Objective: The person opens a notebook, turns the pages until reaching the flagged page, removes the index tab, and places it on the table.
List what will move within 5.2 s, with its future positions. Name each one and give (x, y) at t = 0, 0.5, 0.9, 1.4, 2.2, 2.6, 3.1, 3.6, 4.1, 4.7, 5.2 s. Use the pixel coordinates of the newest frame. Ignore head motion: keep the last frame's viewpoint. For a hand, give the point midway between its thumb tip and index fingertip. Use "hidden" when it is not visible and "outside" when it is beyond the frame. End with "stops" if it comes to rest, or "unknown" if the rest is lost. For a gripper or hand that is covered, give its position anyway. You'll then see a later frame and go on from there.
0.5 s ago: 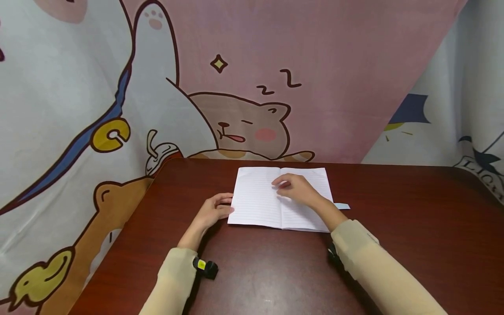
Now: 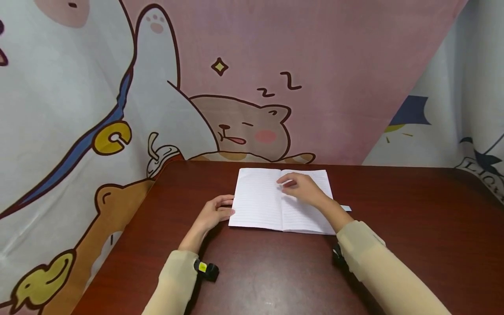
right hand: (286, 187) (293, 183) (298, 181) (303, 178) (309, 176) (312, 176) (316, 176) (318, 176) (321, 176) (325, 176) (326, 175)

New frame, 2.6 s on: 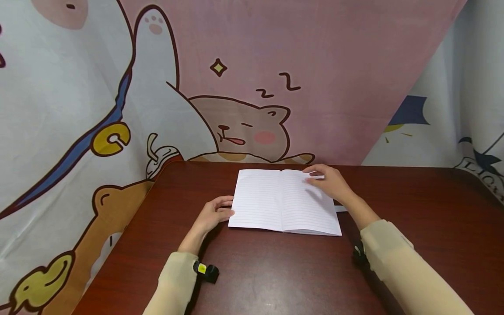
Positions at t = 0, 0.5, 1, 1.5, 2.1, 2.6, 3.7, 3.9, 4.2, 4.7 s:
right hand: (311, 176) (315, 177) (317, 177) (320, 177) (324, 176) (326, 176) (329, 170) stops

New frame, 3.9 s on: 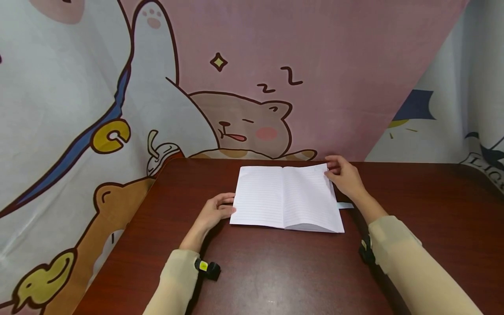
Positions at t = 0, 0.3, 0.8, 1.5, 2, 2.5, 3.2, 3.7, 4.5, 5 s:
right hand: (332, 166) (332, 166) (332, 168) (320, 172) (316, 177) (313, 179) (307, 182) (305, 183) (301, 182) (298, 183)

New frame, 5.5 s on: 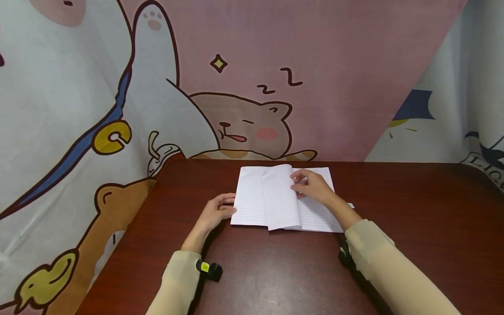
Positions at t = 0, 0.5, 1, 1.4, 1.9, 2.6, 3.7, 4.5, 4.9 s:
right hand: (296, 183) (292, 184) (288, 184) (286, 185) (285, 186) (284, 188) (285, 187) (289, 182) (291, 179)

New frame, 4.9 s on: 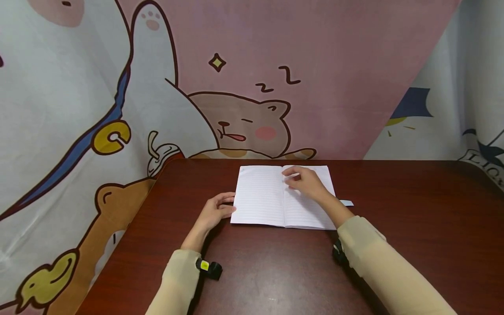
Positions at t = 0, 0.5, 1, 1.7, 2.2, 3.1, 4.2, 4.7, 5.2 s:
right hand: (290, 178) (294, 176) (298, 174) (304, 171) (311, 169) (321, 168) (326, 170) (328, 171) (330, 174)

